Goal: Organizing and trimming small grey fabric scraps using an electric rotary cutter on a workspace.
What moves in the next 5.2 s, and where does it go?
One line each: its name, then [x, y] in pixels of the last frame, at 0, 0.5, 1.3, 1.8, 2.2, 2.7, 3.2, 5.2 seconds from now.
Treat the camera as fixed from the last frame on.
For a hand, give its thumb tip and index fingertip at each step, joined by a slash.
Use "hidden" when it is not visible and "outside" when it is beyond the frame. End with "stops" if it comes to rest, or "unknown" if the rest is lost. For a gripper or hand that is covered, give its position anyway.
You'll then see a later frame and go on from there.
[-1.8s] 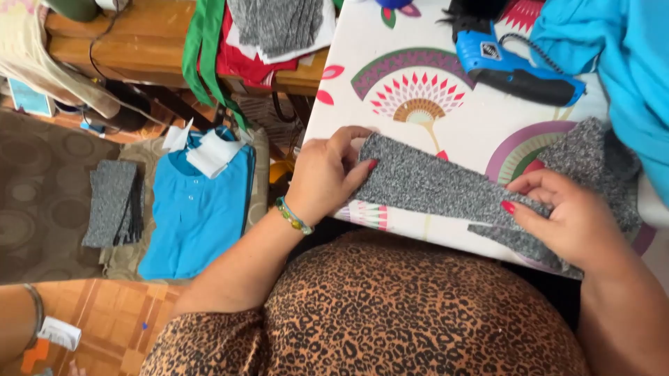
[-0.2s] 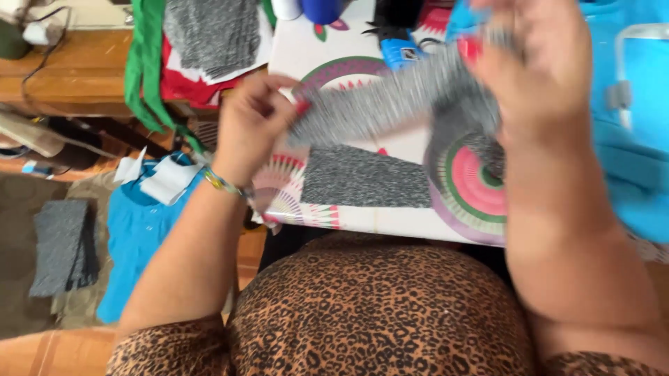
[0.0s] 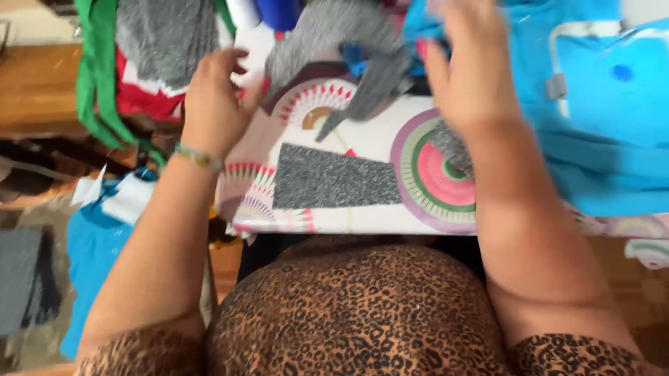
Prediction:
long grey fabric offcut with a thin tail: [350, 37] [342, 57] stops
small folded grey fabric piece: [452, 148] [442, 169] [479, 204] [416, 205] [442, 221] [423, 213] [418, 219] hidden
left hand: [266, 81]/[249, 60] [405, 174]/[416, 147] [501, 178]/[521, 149] [424, 168]/[430, 117] [420, 202]/[424, 131] [425, 188]/[412, 154] [430, 193]/[415, 160] [162, 254]/[163, 244]

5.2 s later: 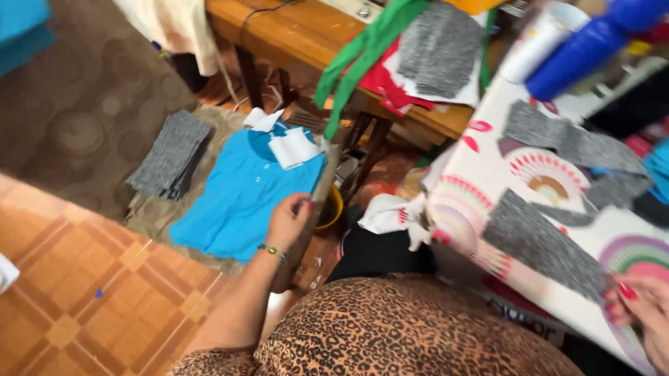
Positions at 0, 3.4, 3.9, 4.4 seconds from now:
wide grey fabric panel: [443, 50] [443, 50] [449, 35] outside
left hand: [305, 205]/[309, 198] [641, 211]/[658, 188] [450, 78]/[451, 61] outside

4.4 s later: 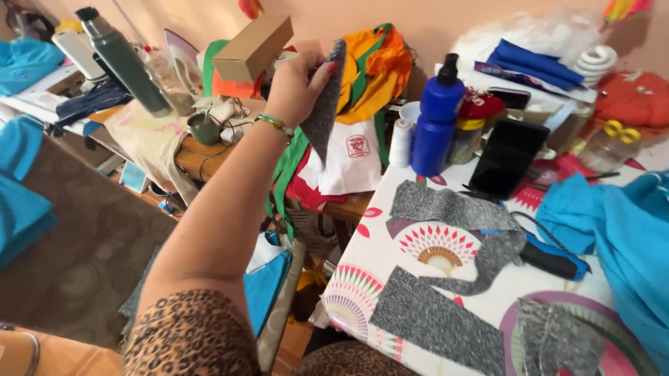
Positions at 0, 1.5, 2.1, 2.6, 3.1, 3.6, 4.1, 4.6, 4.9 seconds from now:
long grey fabric offcut with a thin tail: [470, 212] [470, 212] [470, 212] [470, 212] [470, 212] [470, 212] [467, 240] [454, 229] [427, 216]
tapered grey fabric piece: [436, 322] [436, 322] [436, 346] [427, 339] [425, 340] [423, 344] hidden hidden hidden
small folded grey fabric piece: hidden [331, 151] [324, 181] stops
wide grey fabric panel: [326, 104] [478, 261] [472, 257] [503, 221] [608, 281] outside outside outside outside
left hand: [329, 66]/[322, 74] [316, 145]/[303, 135] [402, 330]/[398, 309] [401, 323]/[404, 299] [402, 313]/[376, 312] [405, 312]/[412, 306] [478, 331]/[470, 262] [451, 254]/[468, 215] [519, 354]/[519, 312]

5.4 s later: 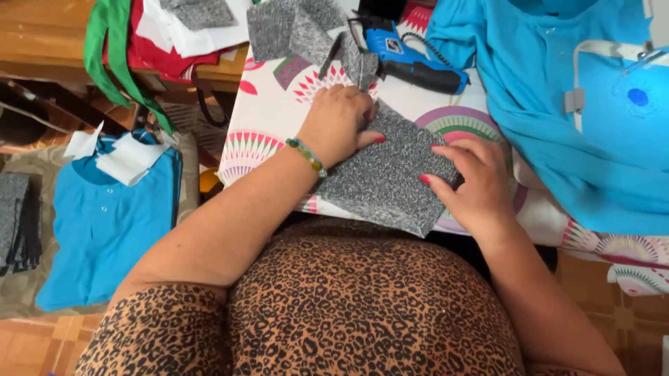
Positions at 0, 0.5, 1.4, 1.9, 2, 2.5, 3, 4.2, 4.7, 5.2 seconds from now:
wide grey fabric panel: [387, 172] [385, 170] [356, 136] [356, 150] [355, 154] [343, 164] [346, 166] [342, 156] stops
grey fabric strip: [10, 221] [10, 221] [10, 221] [10, 221] [10, 221] [10, 221] [10, 221] [10, 221] outside outside
left hand: [380, 140]/[366, 119] [376, 127]/[363, 124] [231, 53]/[204, 13] [268, 172]/[267, 127] [276, 217]/[275, 168] [244, 210]/[254, 185] [238, 206]/[253, 180] [97, 209]/[86, 199] [13, 269]/[8, 263] outside
right hand: [425, 178]/[434, 147] [446, 169]/[443, 152] [461, 147]/[472, 125] [422, 198]/[417, 161] [421, 213]/[416, 187] [418, 233]/[419, 208] [427, 228]/[419, 215] unknown

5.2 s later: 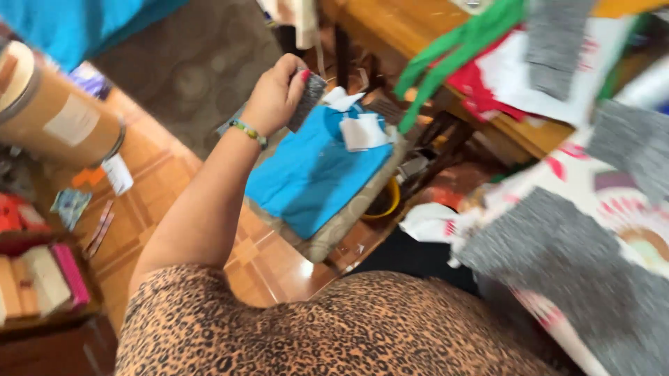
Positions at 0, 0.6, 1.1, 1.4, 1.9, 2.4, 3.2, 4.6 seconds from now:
grey fabric strip: [298, 99] outside outside outside outside [621, 310] [614, 319] [605, 319]
left hand: [304, 78]/[302, 80] outside outside outside outside [580, 260]/[585, 208] [567, 232]/[594, 215] [547, 234]/[574, 214]
right hand: [653, 348]/[637, 326] outside outside outside outside outside outside outside

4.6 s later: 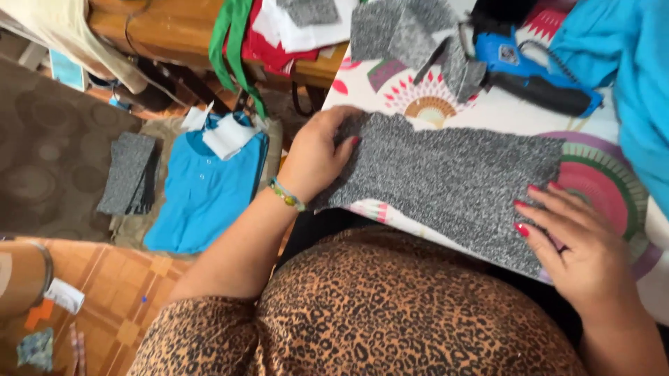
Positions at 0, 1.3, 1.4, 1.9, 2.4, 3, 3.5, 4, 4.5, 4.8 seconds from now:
wide grey fabric panel: [444, 207] [428, 182] [419, 170] [395, 157] stops
grey fabric strip: [439, 180] [431, 168] [423, 157] [412, 144] [412, 144] [412, 144] [412, 144] [412, 144] [412, 144] [402, 159]
blue and black electric cutter: [528, 74] [528, 74] [528, 74] [526, 64] [623, 192] [586, 236] [621, 245] [610, 218] [567, 122] [579, 132]
left hand: [351, 139]/[357, 111] [359, 165]/[375, 121] [381, 172]/[392, 123] [454, 272]/[489, 222] [463, 245]/[483, 219] [473, 233]/[483, 225] [464, 267]/[492, 212] [427, 248]/[456, 198] [368, 144]/[373, 128] [339, 104]/[326, 90]
right hand: [525, 227]/[519, 206] [491, 247]/[478, 220] [515, 205]/[496, 186] [516, 97]/[552, 54] [612, 230]/[627, 217] [596, 269]/[600, 262] [645, 301]/[636, 256] [618, 265]/[635, 221] [547, 166]/[563, 145] [482, 217]/[502, 201]

